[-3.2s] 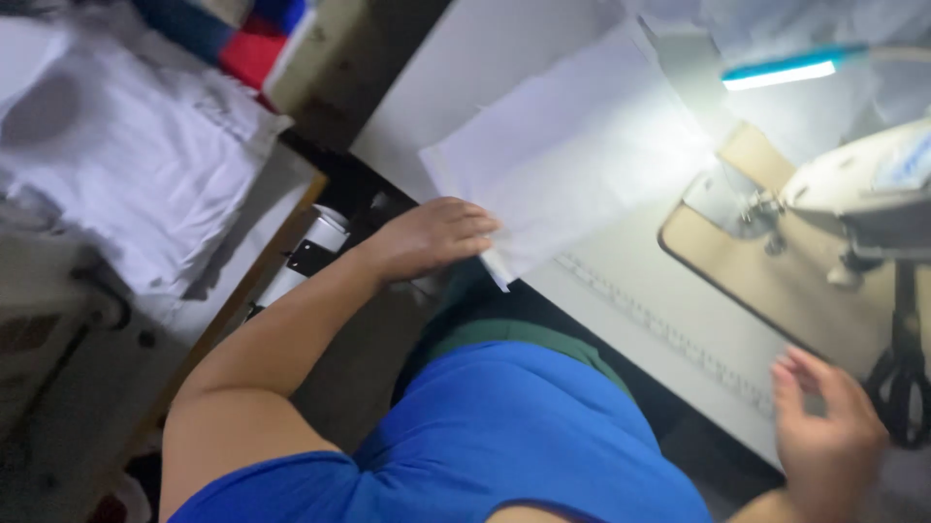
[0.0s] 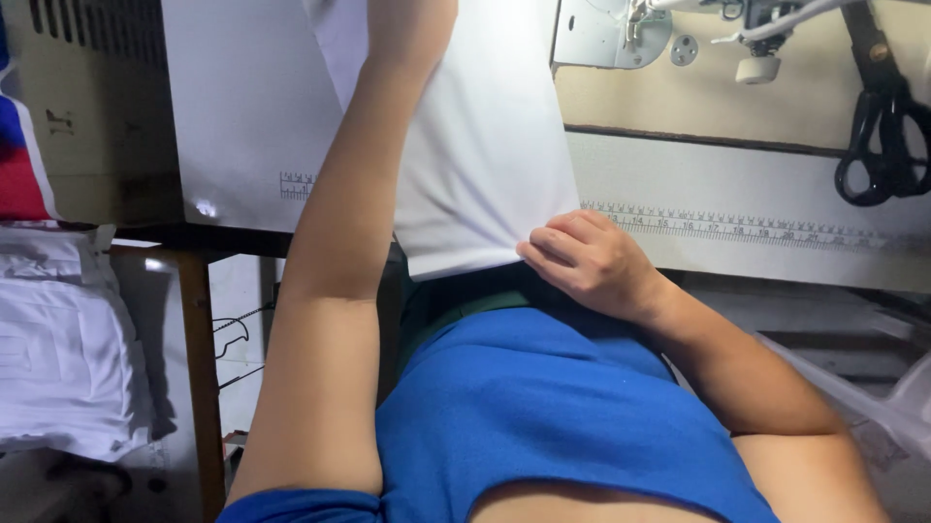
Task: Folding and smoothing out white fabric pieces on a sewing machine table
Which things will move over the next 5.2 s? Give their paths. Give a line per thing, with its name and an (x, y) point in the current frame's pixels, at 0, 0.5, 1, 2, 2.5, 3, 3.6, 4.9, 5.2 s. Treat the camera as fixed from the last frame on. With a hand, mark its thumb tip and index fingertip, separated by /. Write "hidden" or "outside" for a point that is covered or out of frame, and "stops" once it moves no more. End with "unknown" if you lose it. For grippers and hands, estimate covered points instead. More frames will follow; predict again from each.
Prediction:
white fabric piece: (473, 116) (498, 141) (518, 149) (533, 205) (549, 225) (564, 211) (551, 203) (551, 186) (545, 184)
right hand: (521, 251)/(530, 250) (538, 282)/(539, 278) (552, 286)/(550, 276) (572, 337)/(569, 329) (573, 354)/(575, 348) (579, 344)/(576, 339) (574, 336)/(570, 330) (568, 319)/(568, 311) (566, 320)/(566, 313)

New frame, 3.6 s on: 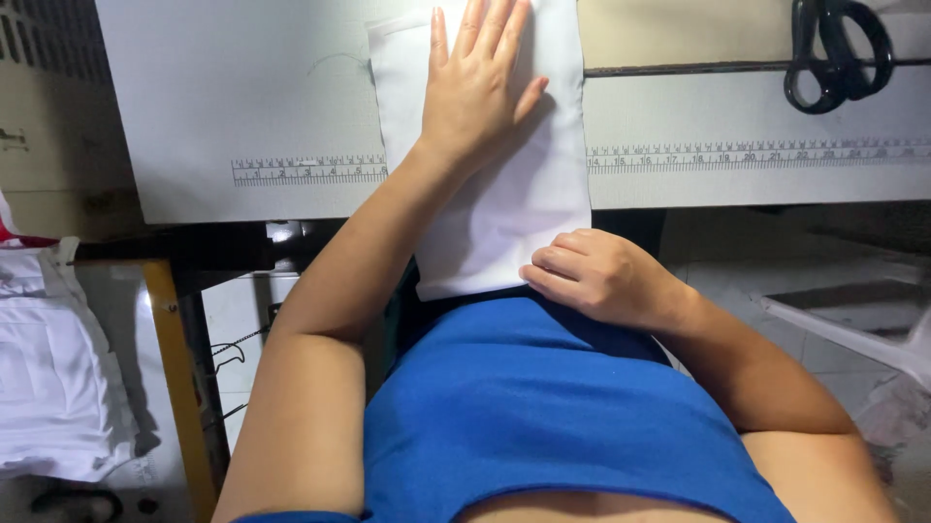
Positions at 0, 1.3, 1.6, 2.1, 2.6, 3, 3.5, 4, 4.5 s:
white fabric piece: (495, 148) (490, 130) (484, 129) (475, 111) (477, 137) (480, 139) (470, 124) (469, 117) (469, 117)
left hand: (548, 84)/(529, 2) (555, 61)/outside (554, 58)/outside (509, 279)/(523, 226) (494, 255)/(515, 233) (471, 269)/(494, 249) (461, 273)/(483, 251) stops
right hand: (533, 276)/(528, 271) (524, 259)/(524, 252) (523, 260)/(523, 254) (520, 263)/(522, 256) (539, 257)/(534, 250) (551, 273)/(546, 269) (549, 273)/(537, 267) (550, 270)/(534, 265) (548, 270)/(531, 263)

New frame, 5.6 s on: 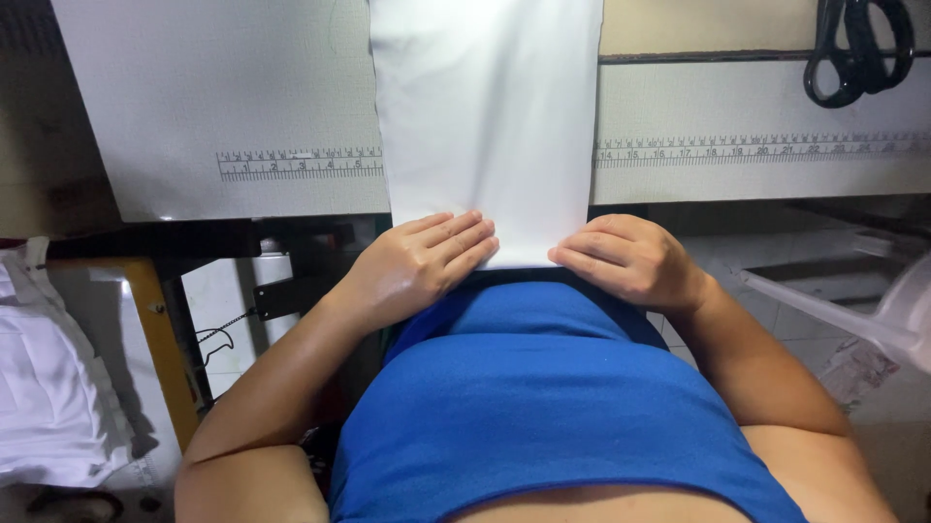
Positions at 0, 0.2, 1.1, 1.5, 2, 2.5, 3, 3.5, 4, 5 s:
white fabric piece: (487, 105) (487, 99) (489, 62) (486, 40) (487, 17) outside outside outside outside outside
left hand: (474, 264)/(491, 244) (475, 255)/(492, 236) (477, 207)/(488, 192) (474, 190)/(488, 174) (469, 164)/(489, 149) (464, 137)/(485, 122) (465, 114)/(487, 101) (463, 94)/(485, 82) (460, 78)/(482, 66) (497, 22)/outside
right hand: (569, 262)/(554, 255) (567, 252)/(556, 247) (564, 206)/(556, 204) (569, 188)/(559, 187) (572, 162)/(562, 163) (574, 139)/(564, 144) (584, 116)/(572, 119) (585, 93)/(576, 96) (589, 79)/(582, 81) (620, 30)/(591, 33)

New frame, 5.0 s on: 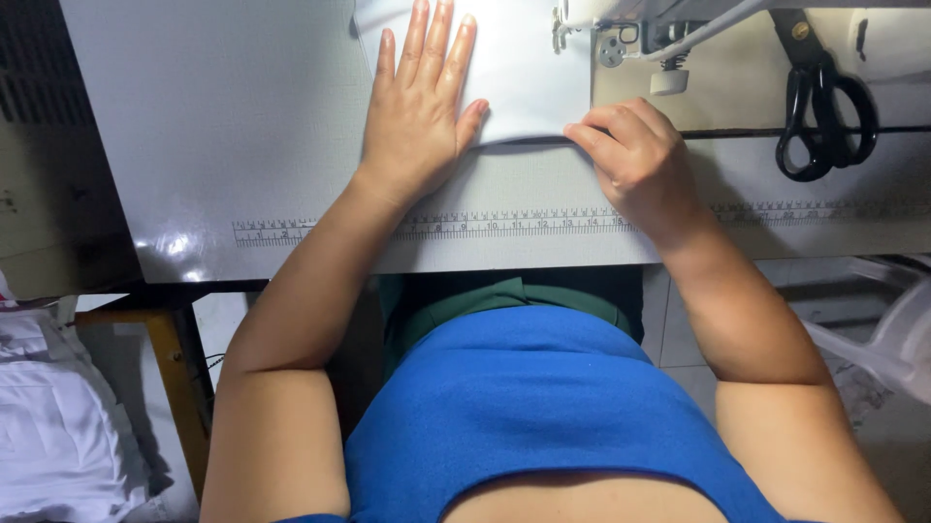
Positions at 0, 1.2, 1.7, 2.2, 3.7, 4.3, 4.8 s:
white fabric piece: (487, 44) (487, 20) (492, 14) (490, 5) (465, 25) (436, 83) (402, 86)
left hand: (487, 104)/(470, 22) (476, 39)/outside unknown
right hand: (597, 124)/(570, 127) (596, 87)/(588, 97) (595, 71)/(594, 88) (591, 72)/(590, 84) (581, 52)/(571, 46) (543, 100)/(580, 43) (534, 107)/(571, 38)

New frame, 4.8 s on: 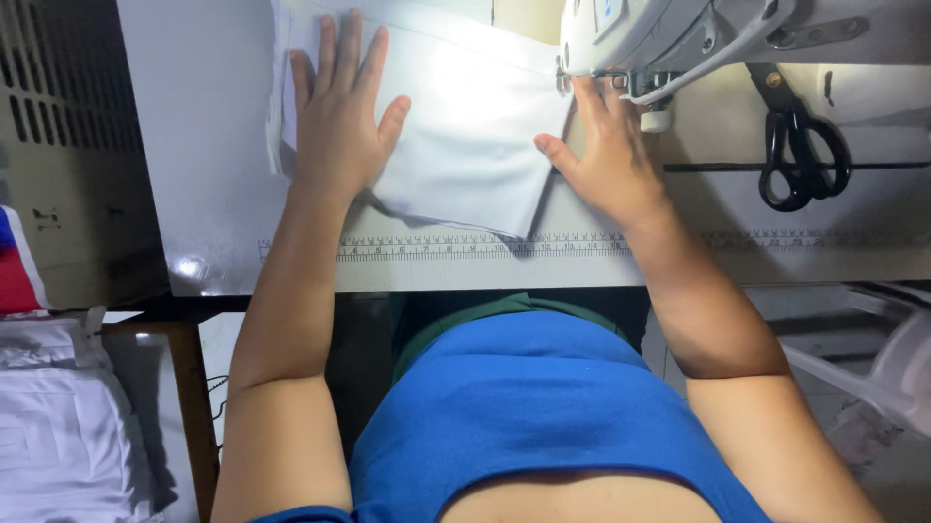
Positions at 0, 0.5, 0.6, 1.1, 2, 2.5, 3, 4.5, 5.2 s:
white fabric piece: (425, 119) (431, 151) (432, 151) (435, 154) (440, 160) (435, 167) stops
left hand: (404, 99)/(379, 32) (418, 147)/(378, 87) (419, 151)/(378, 93) (423, 153)/(380, 96) (367, 164)/(345, 111) (357, 167)/(341, 116) (350, 165)/(334, 112) (320, 247)/(325, 233) (381, 158)/(365, 109)
right hand: (542, 139)/(574, 80) (559, 150)/(587, 83) (560, 151)/(587, 84) (564, 149)/(588, 83) (567, 233)/(558, 231) (574, 231)/(552, 234) (566, 248)/(553, 242) (559, 220)/(556, 220) (552, 195)/(560, 149)

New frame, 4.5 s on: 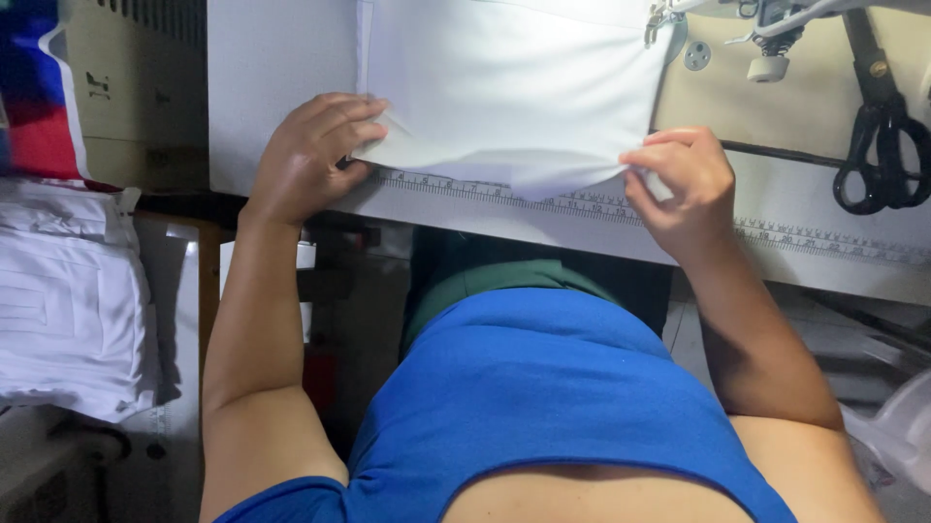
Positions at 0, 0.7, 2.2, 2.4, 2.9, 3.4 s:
white fabric piece: (506, 84) (506, 81) (504, 76) (504, 76) (504, 66) (504, 39)
left hand: (371, 153)/(382, 134) (452, 66)/(448, 7) (456, 69)/outside (455, 68)/outside (454, 58)/outside (458, 27)/outside
right hand: (628, 163)/(626, 162) (623, 139)/(644, 88) (621, 173)/(655, 73) (621, 173)/(656, 72) (624, 162)/(658, 61) (629, 137)/(668, 41)

